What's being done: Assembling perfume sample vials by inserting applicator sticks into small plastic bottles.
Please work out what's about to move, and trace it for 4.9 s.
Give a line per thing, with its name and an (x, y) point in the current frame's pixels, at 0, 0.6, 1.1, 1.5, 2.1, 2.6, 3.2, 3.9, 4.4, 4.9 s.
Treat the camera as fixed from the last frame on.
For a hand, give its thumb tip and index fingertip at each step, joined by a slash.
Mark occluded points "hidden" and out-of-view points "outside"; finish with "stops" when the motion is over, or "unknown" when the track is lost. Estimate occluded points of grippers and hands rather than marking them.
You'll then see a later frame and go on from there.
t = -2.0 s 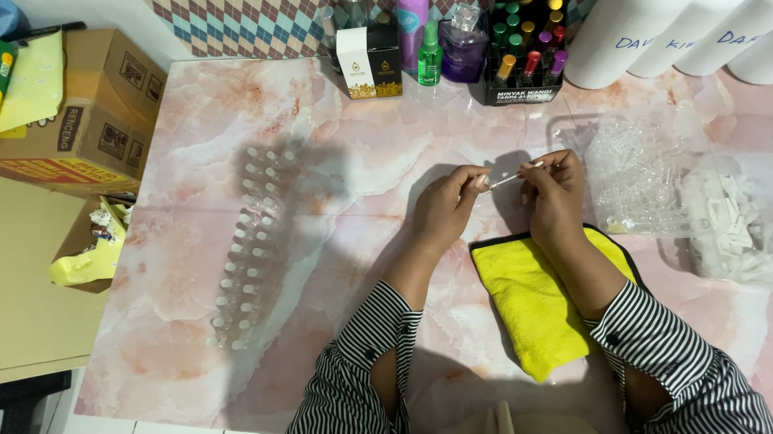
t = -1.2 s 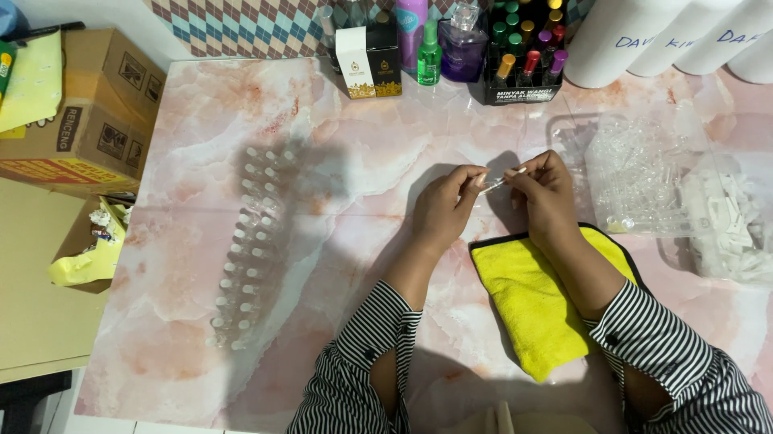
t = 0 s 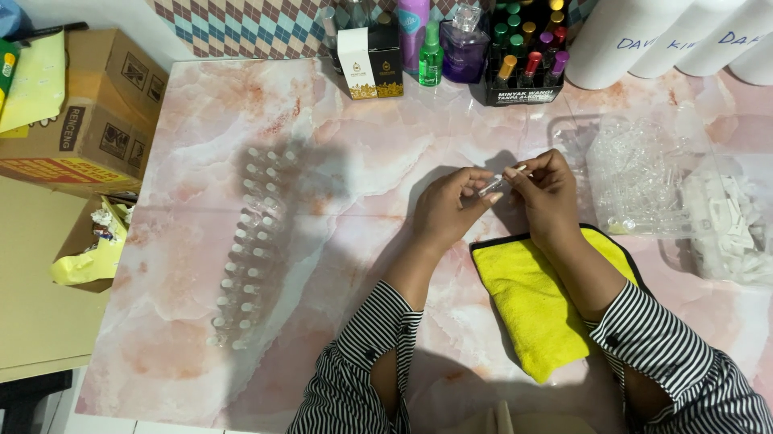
left hand: (497, 199)/(490, 178) (493, 196)/(491, 177) (477, 176)/(486, 174) (483, 176)/(489, 176) (491, 194)/(487, 177) (482, 177)/(488, 172) (491, 191)/(487, 175) (495, 199)/(489, 180) (483, 179)/(489, 183) (483, 179)/(489, 186)
right hand: (508, 166)/(527, 170) (527, 157)/(542, 163) (516, 160)/(525, 169) (509, 165)/(504, 176) (505, 168)/(523, 166) (514, 164)/(520, 164) (514, 164)/(522, 171) stops

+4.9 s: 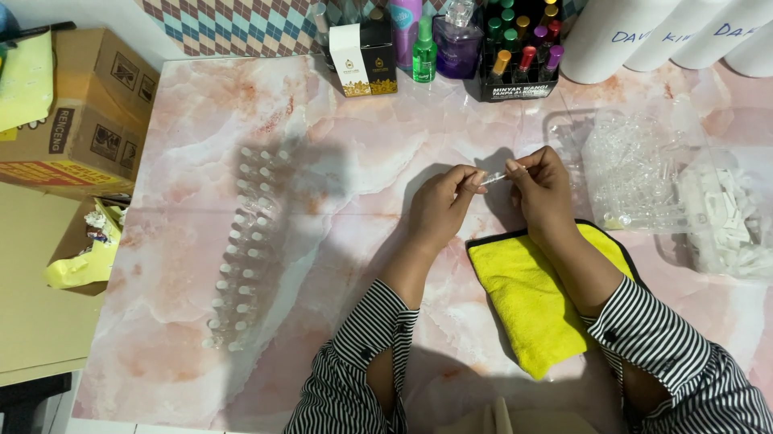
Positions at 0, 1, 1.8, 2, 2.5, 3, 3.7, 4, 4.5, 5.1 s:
left hand: (478, 175)/(485, 182) (491, 196)/(488, 175) (489, 192)/(485, 171) (483, 181)/(485, 170) (472, 173)/(483, 170) (472, 172)/(482, 171) (485, 193)/(479, 169) stops
right hand: (509, 160)/(517, 169) (509, 161)/(517, 165) (525, 151)/(535, 161) (515, 154)/(526, 162) (517, 154)/(525, 161) (521, 152)/(533, 160) (506, 166)/(518, 166) (505, 162)/(523, 167) stops

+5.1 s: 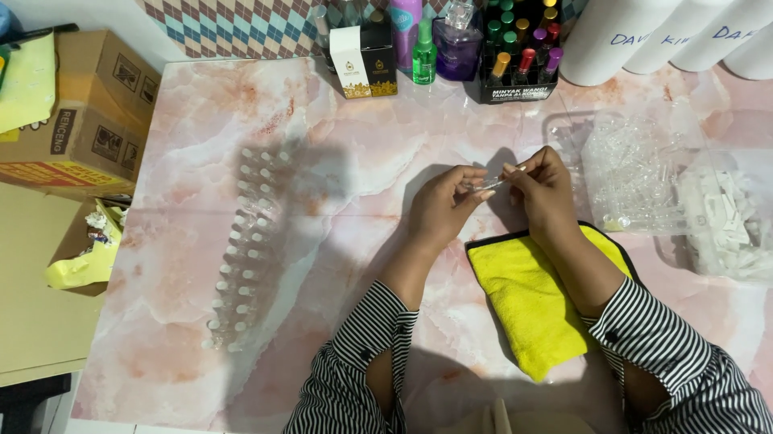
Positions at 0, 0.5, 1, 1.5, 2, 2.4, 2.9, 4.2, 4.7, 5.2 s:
small clear vial: (483, 187) (484, 186) (460, 165) (466, 176) (680, 257) (701, 266) (620, 241) (418, 212) (415, 211) (344, 170)
white cotton swab: (504, 180) (506, 179) (496, 171) (478, 176) (462, 182) stops
white applicator cap: hidden hidden hidden hidden hidden (682, 193) (763, 193) (434, 198) (428, 202) (349, 160)
left hand: (490, 196)/(486, 175) (490, 193)/(488, 177) (467, 169)/(468, 153) (478, 181)/(483, 167) (696, 283)/(734, 268) (735, 292)/(745, 277) (647, 273)/(659, 254) (416, 228)/(412, 213) (413, 229)/(413, 210) (299, 209)/(294, 195)
right hand: (506, 166)/(523, 173) (509, 165)/(525, 173) (501, 166)/(509, 167) (473, 213)/(477, 187) (721, 213)/(714, 183) (699, 215)/(698, 206) outside (438, 197)/(435, 216) (414, 223)/(430, 205) (329, 182)/(338, 162)

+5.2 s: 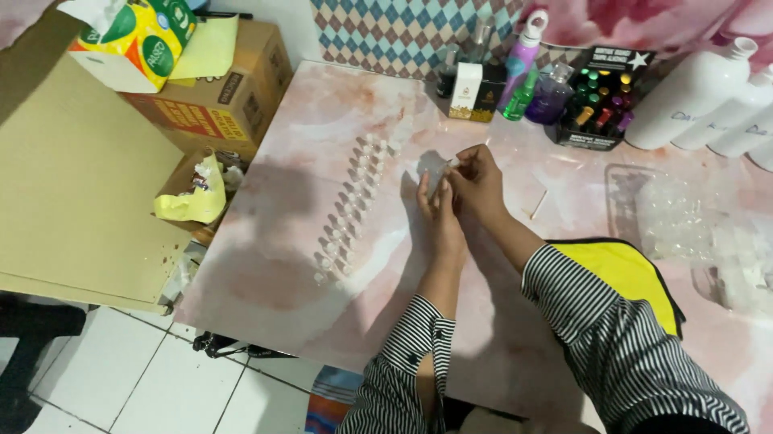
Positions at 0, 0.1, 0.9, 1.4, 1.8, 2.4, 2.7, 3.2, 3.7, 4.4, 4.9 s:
small clear vial: (447, 170) (435, 167) (396, 162) (389, 154) stops
white cotton swab: (539, 204) (539, 204) (539, 204) (539, 204) (539, 204) (539, 204) (539, 204) (539, 204) (547, 192) (534, 175) (538, 176)
white applicator cap: (453, 163) (439, 161) (395, 158) (390, 149) stops
small clear vial: hidden hidden hidden hidden hidden hidden (695, 210) (702, 205) (502, 186) (517, 181) (517, 180)
left hand: (445, 178)/(425, 173) (431, 175)/(415, 172) (404, 167)/(387, 168) (512, 198)/(490, 164) (578, 285)/(593, 251) (683, 249)/(695, 225) (695, 252)/(705, 218) (685, 225)/(697, 199) (511, 187)/(507, 170) (521, 182)/(519, 171) (526, 182)/(520, 173)
right hand: (448, 172)/(461, 158) (433, 172)/(444, 157) (389, 165)/(392, 150) (488, 175)/(493, 163) (572, 247)/(576, 238) (679, 221)/(681, 192) (691, 219)/(694, 206) (716, 206)/(714, 202) (556, 222)/(552, 204) (537, 170)/(551, 159) (551, 166)/(568, 156)

